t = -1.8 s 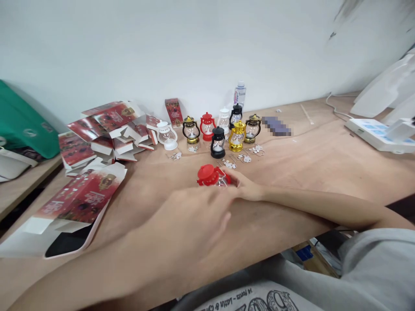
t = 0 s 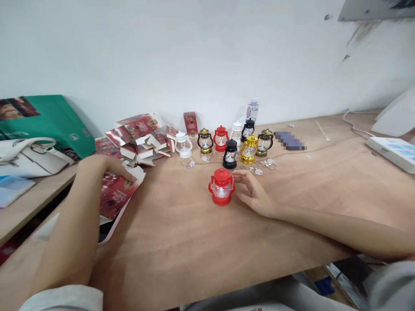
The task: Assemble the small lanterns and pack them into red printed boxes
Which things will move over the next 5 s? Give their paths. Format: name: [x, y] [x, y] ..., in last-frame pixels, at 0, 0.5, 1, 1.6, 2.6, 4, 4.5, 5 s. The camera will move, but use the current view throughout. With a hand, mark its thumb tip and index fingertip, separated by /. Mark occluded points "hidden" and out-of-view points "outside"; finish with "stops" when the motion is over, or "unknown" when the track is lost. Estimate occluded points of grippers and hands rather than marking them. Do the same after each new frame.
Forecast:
red printed box: hidden [144, 149] [182, 143] [185, 157] [186, 170] [187, 187] stops
right hand: [238, 195]/[233, 177] [243, 187]/[245, 180] [205, 156]/[204, 149] [220, 152]/[219, 160] [210, 185]/[203, 166] [215, 184]/[210, 155] [208, 144]/[210, 152] [211, 147]/[214, 152]

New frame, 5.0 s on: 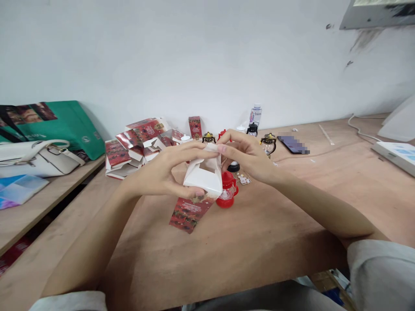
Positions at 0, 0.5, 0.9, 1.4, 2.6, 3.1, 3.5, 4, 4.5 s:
red printed box: [198, 184] [193, 187] [194, 176] [195, 179] [200, 176] [207, 163] [183, 131] [193, 118] [204, 119]
left hand: [203, 193]/[221, 160] [203, 192]/[212, 182] [203, 187]/[204, 166] [206, 193]/[198, 167] [208, 195]/[200, 171] [212, 195]/[204, 173] [188, 161]/[169, 120] [154, 116]/[145, 124] [168, 124]/[163, 131]
right hand: [217, 149]/[219, 154] [212, 166]/[220, 168] [210, 173]/[211, 164] [210, 180]/[206, 161] [207, 182]/[210, 158] [219, 157]/[197, 143] [220, 133]/[211, 145] [241, 120]/[230, 133] [232, 127]/[220, 126]

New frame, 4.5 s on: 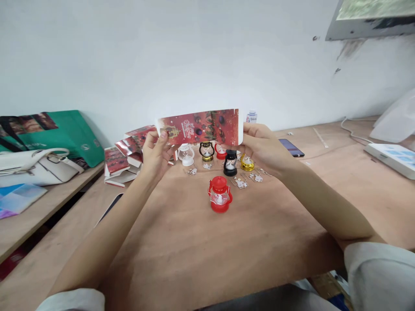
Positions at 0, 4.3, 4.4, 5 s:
red printed box: [200, 127] [224, 155] [216, 151] [198, 168]
left hand: [167, 132]/[162, 139] [201, 178]/[196, 134] [189, 172]/[191, 141] [198, 185]/[208, 153]

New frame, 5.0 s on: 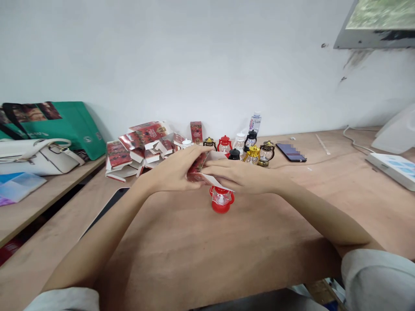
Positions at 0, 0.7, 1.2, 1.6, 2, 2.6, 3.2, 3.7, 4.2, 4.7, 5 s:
red mini lantern: [221, 198] [221, 198] [220, 196] [231, 189] [237, 158] [240, 152] [235, 154] [235, 160] [233, 166] [230, 169] [232, 170]
red printed box: [202, 167] [199, 159] [211, 173] [219, 182] [227, 191] [226, 188] [228, 189] [228, 192] stops
left hand: [201, 184]/[212, 153] [204, 161]/[194, 147] [210, 163]/[205, 159] unknown
right hand: [215, 179]/[200, 179] [225, 168]/[216, 166] [220, 203]/[218, 191] [238, 186]/[228, 168] [244, 149]/[242, 145] [245, 138]/[243, 139] [237, 142]/[235, 135] [231, 162]/[227, 148] [231, 177]/[224, 160] [231, 182]/[222, 169] [233, 182]/[221, 169]

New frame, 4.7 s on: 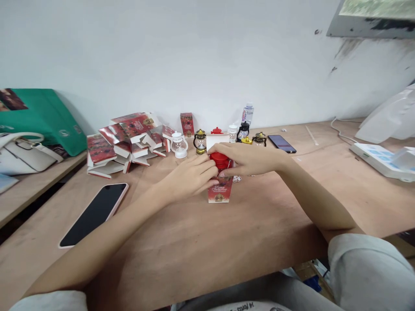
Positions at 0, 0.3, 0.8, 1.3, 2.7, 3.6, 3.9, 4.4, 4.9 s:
red mini lantern: [220, 162] [222, 163] [223, 165] [221, 173] hidden hidden hidden hidden hidden
red printed box: [220, 185] [222, 186] [221, 186] [221, 184] [220, 182] [217, 182] [218, 181] [218, 180] [220, 175]
left hand: [219, 182]/[211, 178] [219, 183]/[213, 179] [220, 183]/[213, 180] [220, 185]/[219, 173] [223, 184]/[217, 168] [222, 185]/[216, 167] [223, 185]/[217, 168] [226, 189]/[211, 163] [227, 193]/[216, 166]
right hand: [221, 175]/[212, 162] [223, 175]/[211, 162] [222, 174]/[221, 171] [234, 165]/[227, 155] [225, 166]/[218, 165] [221, 169]/[225, 174] [223, 171]/[228, 178] [224, 176]/[227, 181] [223, 170]/[218, 158]

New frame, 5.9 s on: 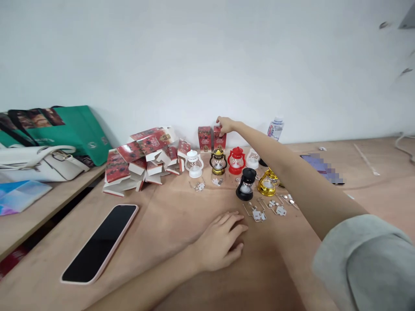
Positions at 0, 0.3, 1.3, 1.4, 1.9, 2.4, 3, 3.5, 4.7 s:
black mini lantern: [246, 185] [246, 185] [246, 185] [246, 185] [242, 183] [240, 205] [219, 209] [234, 222] [244, 226]
left hand: [241, 246]/[248, 231] [241, 245]/[248, 232] [243, 242]/[249, 226] [247, 241]/[255, 220] [253, 238]/[258, 215] [255, 241]/[244, 199] [242, 228]/[235, 207] [242, 227]/[240, 214] [250, 237]/[244, 222]
right hand: [218, 138]/[217, 123] [217, 145]/[214, 127] [265, 202]/[250, 198] [261, 195]/[242, 197] [244, 176]/[239, 179] [253, 231]/[261, 210] [256, 210]/[251, 207] [253, 210]/[250, 209] [271, 235]/[265, 240]

